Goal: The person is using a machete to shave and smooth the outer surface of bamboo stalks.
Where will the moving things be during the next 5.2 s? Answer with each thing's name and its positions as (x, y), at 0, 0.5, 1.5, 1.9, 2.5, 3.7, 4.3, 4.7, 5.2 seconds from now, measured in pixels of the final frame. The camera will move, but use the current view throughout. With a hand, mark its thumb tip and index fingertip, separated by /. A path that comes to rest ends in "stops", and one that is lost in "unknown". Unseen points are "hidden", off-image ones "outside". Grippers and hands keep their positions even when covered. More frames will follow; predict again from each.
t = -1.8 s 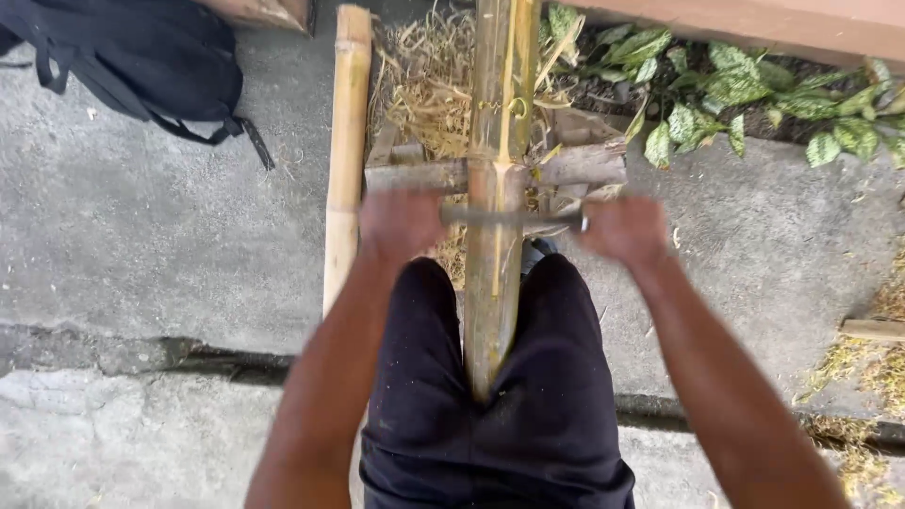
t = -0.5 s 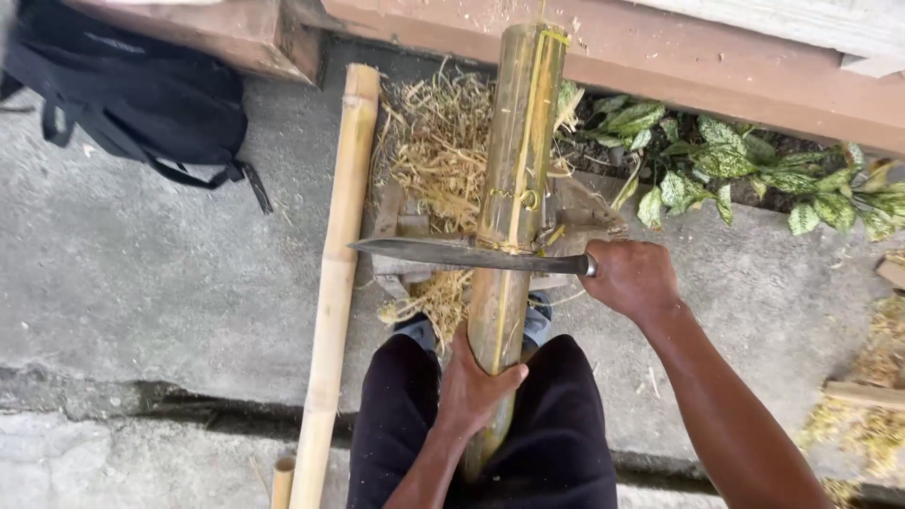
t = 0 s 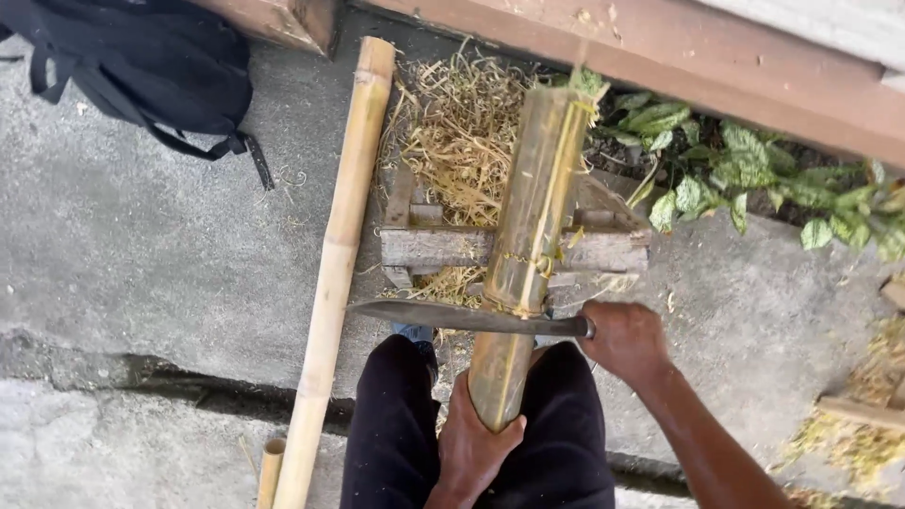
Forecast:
machete: (492, 322) (508, 366) (518, 344) (524, 344) (523, 354) (556, 120) (517, 345) (524, 315) (531, 309)
thick green bamboo stalk: (522, 262) (527, 293) stops
left hand: (524, 424)/(470, 369) (455, 369)/(438, 329) (459, 328)/(431, 321) (464, 334)/(444, 322) (454, 333)/(439, 318) (475, 116)/(454, 99) (451, 333)/(437, 327) (446, 311)/(444, 300) (450, 307)/(440, 303)
right hand: (581, 323)/(590, 327) (585, 357)/(600, 367) (584, 347)/(597, 351) (586, 349)/(601, 357) (588, 343)/(604, 350) (626, 149)/(650, 169) (579, 353)/(596, 368) (589, 338)/(601, 341) (594, 332)/(610, 334)

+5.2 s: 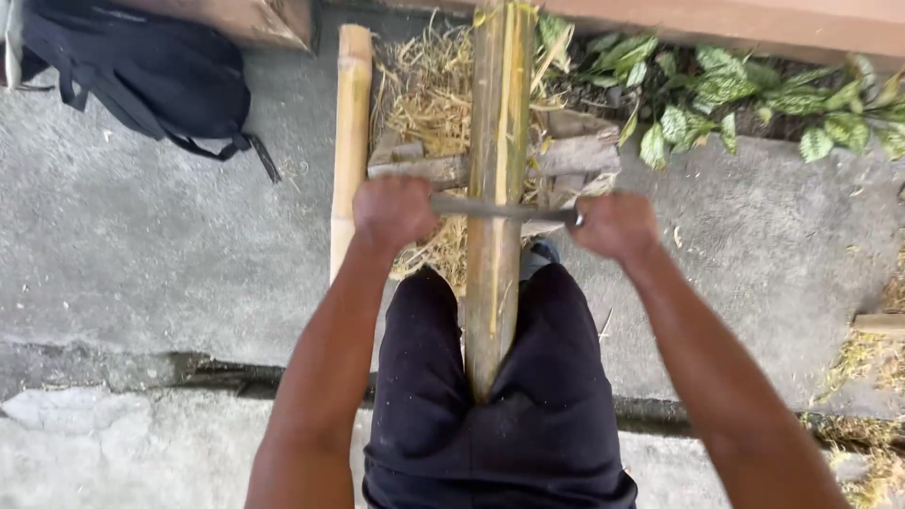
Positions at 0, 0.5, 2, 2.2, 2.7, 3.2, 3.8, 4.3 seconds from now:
machete: (503, 211) (503, 192) (504, 25) (507, 71) (513, 267) (516, 200) (517, 164) (508, 252)
left hand: (427, 211)/(420, 213) (437, 176)/(422, 188) (416, 21)/(410, 20) (424, 67)/(411, 77) (438, 261)/(434, 259) (443, 213)/(435, 206) (438, 174)/(428, 173) (437, 244)/(429, 253)
right hand: (568, 227)/(586, 231) (565, 196)/(586, 204) (578, 39)/(602, 58) (568, 89)/(597, 102) (574, 276)/(584, 277) (574, 226)/(591, 221) (572, 201)/(588, 189) (567, 264)/(584, 270)

